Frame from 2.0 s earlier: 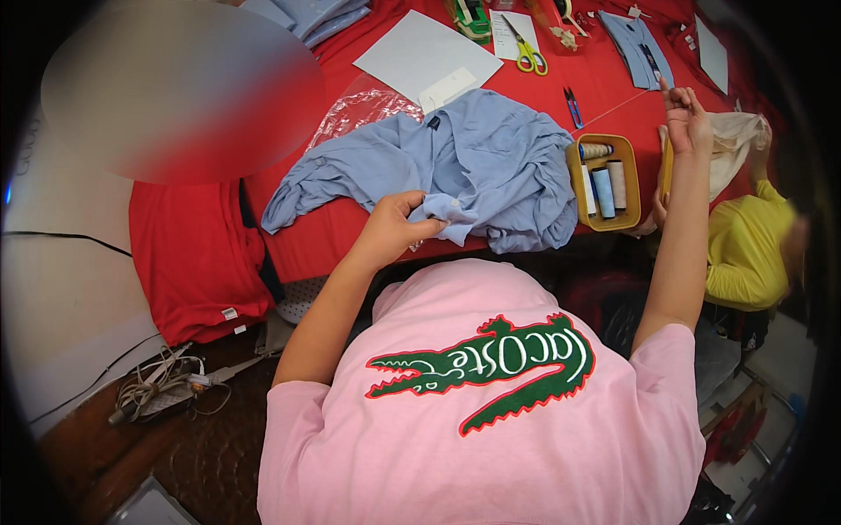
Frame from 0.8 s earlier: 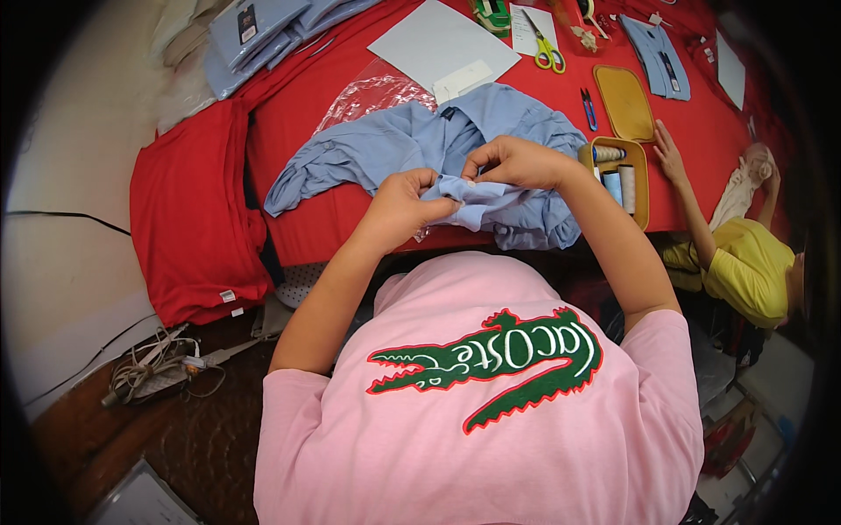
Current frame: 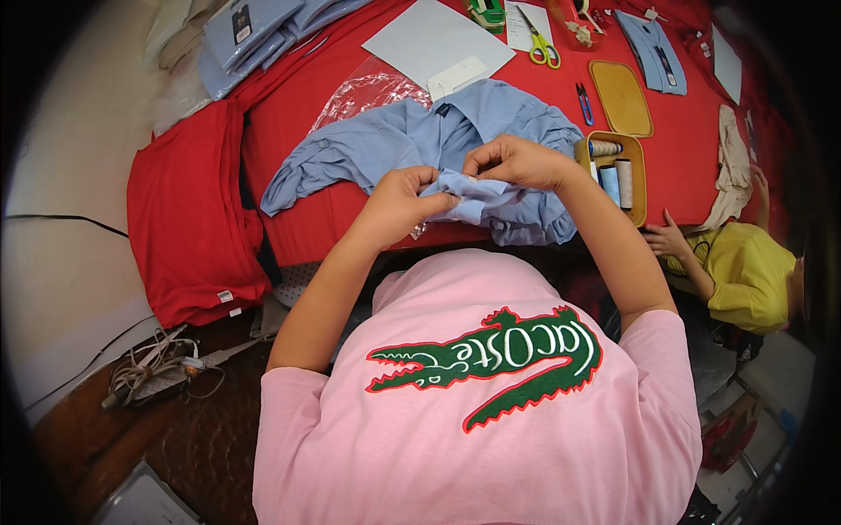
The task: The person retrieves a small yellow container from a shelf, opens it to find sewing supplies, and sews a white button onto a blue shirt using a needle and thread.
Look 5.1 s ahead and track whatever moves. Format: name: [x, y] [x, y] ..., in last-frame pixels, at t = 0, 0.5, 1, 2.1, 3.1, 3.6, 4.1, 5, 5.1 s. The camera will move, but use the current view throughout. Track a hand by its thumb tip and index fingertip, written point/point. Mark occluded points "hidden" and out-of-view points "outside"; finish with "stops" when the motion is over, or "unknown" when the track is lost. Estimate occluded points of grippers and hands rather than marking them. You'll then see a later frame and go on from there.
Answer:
light blue button shirt: [440, 144] [442, 145] [441, 145] [436, 144] [438, 140] [451, 153] [463, 149] [429, 151] [430, 151]
sewing needle with thread: [465, 175] [467, 174] [467, 173] [467, 165] [461, 175] [673, 174] [801, 234] [456, 178] [457, 177]
left hand: [454, 202]/[455, 193] [458, 201]/[461, 193] [460, 200]/[464, 190] [456, 193]/[461, 183] [456, 178]/[460, 168] [447, 172]/[451, 163] [446, 163]/[447, 150] [443, 180]/[441, 163] [445, 178]/[444, 162]
right hand: [478, 188]/[466, 190] [480, 188]/[471, 190] [482, 189]/[474, 188] [475, 165]/[469, 161] [484, 177]/[477, 166] [745, 168]/[734, 137] [792, 253]/[794, 209] [473, 184]/[474, 175] [473, 182]/[476, 174]

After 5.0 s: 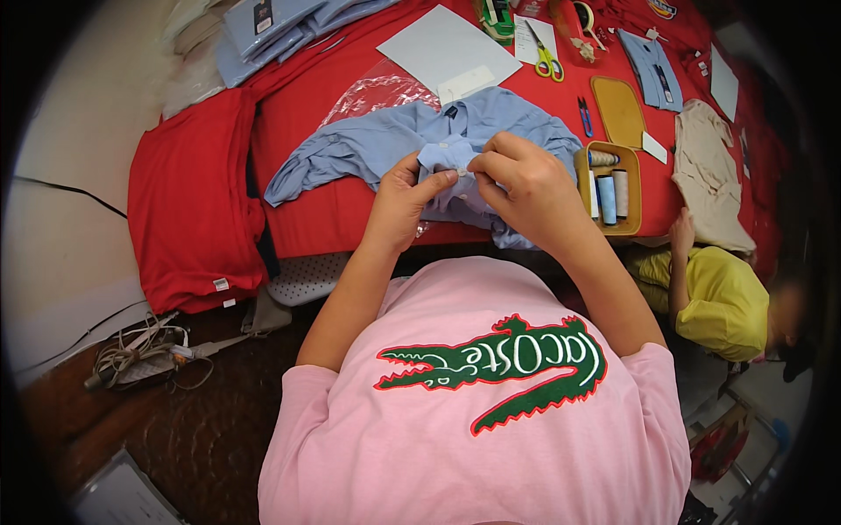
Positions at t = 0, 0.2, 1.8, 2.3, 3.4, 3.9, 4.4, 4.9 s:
left hand: [453, 175]/[451, 160] [454, 173]/[454, 159] [454, 174]/[452, 175] [452, 170]/[449, 176] [448, 183]/[448, 171] [434, 200]/[450, 179] [444, 193]/[458, 178] [448, 199]/[459, 185]

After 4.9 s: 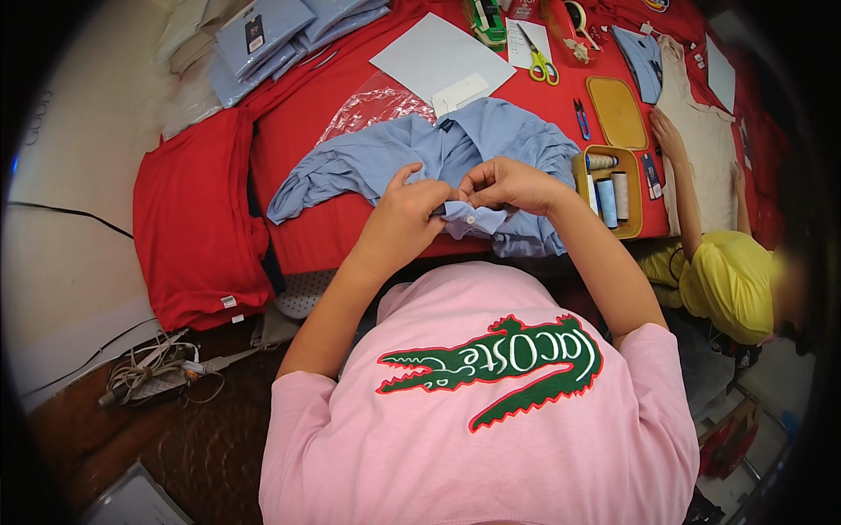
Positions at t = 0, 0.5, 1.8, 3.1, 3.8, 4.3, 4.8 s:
sewing needle with thread: [463, 198] [499, 121] [431, 123] [475, 169] hidden hidden hidden
left hand: [444, 215]/[454, 201] [456, 221]/[461, 208] [467, 209]/[474, 205] [473, 216]/[476, 194] stops
right hand: [470, 207]/[464, 206] [518, 110]/[514, 117] [449, 123]/[439, 123] [488, 187]/[472, 186] stops

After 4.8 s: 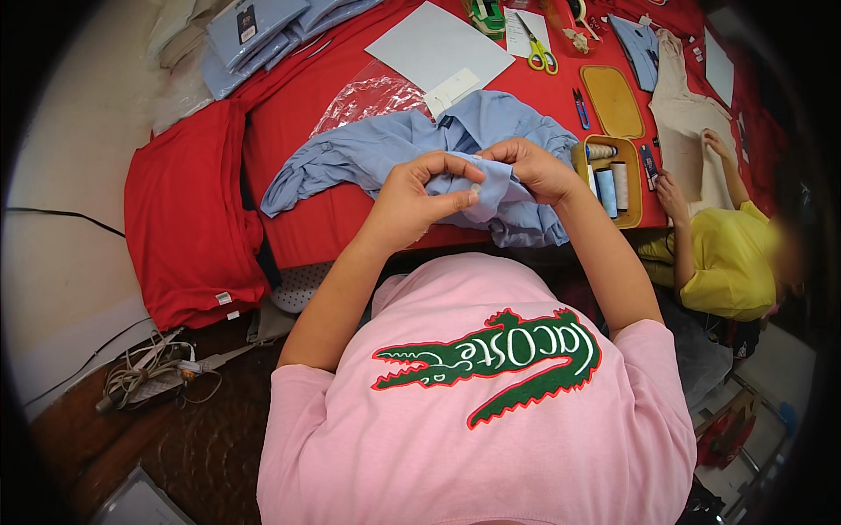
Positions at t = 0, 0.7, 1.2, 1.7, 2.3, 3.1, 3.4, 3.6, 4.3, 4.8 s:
light blue button shirt: [444, 142] [450, 143] [471, 161] [464, 157] [444, 139] [440, 146] [441, 146] [449, 144] [459, 156] [462, 154]
sewing needle with thread: hidden [486, 148] [668, 170] [777, 168] [461, 161] [459, 161] [465, 167] [476, 170] [646, 95] [722, 169]
left hand: [475, 201]/[476, 181] [469, 193]/[467, 171] [457, 180]/[456, 157] [445, 164]/[441, 143] [457, 174]/[453, 148] [467, 228]/[483, 207] [467, 231]/[479, 205] [472, 231]/[482, 204] [462, 221]/[467, 194] [459, 215]/[464, 189]
right hand: [485, 177]/[469, 173] [495, 157]/[491, 148] [724, 170]/[720, 153] [763, 172]/[772, 161] [484, 169]/[482, 158] [468, 178]/[450, 170] [480, 204]/[454, 193] [477, 207]/[452, 193] [664, 107]/[652, 85] [764, 166]/[765, 160]

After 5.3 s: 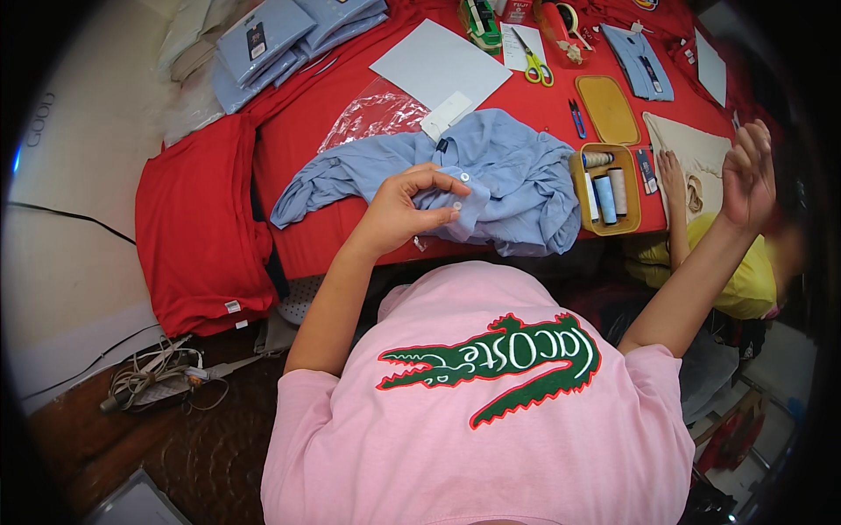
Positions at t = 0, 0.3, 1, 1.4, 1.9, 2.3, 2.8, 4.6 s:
light blue button shirt: [460, 164] [464, 164] [452, 160] [459, 153] [458, 153] [459, 154] [460, 154] [477, 175]
sewing needle with thread: [738, 136] [711, 105] [482, 168] hidden hidden hidden hidden [777, 226]
left hand: [458, 221]/[462, 198] [465, 232]/[473, 208] [473, 227]/[481, 196] [478, 220]/[486, 189] [477, 220]/[488, 189] [480, 222]/[489, 189] [482, 223]/[491, 190] [465, 183]/[467, 152]
right hand: [765, 140]/[767, 147] [729, 109]/[730, 119] [490, 194]/[476, 192] [495, 190]/[481, 187] [492, 195]/[474, 185] [496, 197]/[475, 186] [496, 195]/[479, 188] [787, 201]/[794, 185]

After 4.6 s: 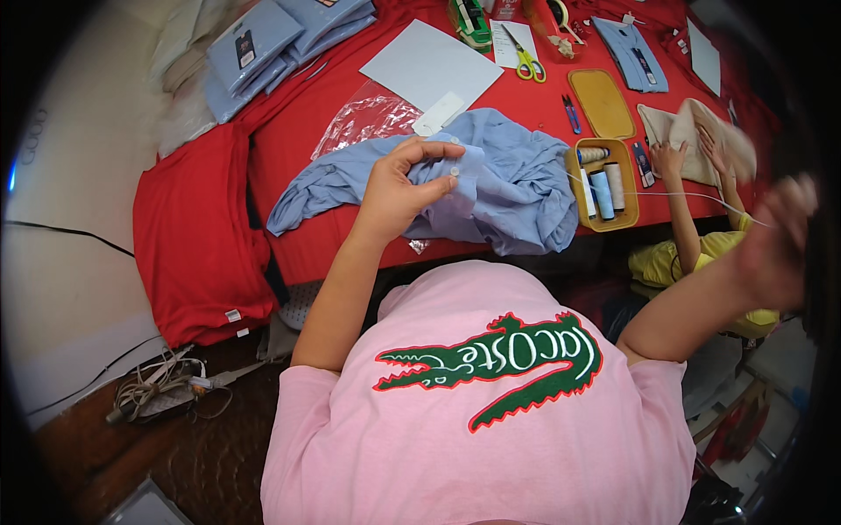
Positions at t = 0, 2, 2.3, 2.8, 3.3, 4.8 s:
light blue button shirt: [470, 177] [448, 159] [455, 154] [475, 169] [477, 173] [460, 159]
sewing needle with thread: [775, 220] [482, 177] [483, 164] [705, 136] [734, 157] [494, 172]
left hand: [458, 185]/[460, 154] [478, 235]/[490, 204] [471, 227]/[483, 193] [457, 215]/[464, 182] [456, 217]/[466, 188] [479, 224]/[491, 194]
right hand: [785, 195]/[792, 179] [485, 212]/[462, 204] [494, 162]/[479, 158] [718, 146]/[716, 130] [770, 171]/[767, 169] [497, 197]/[474, 187]

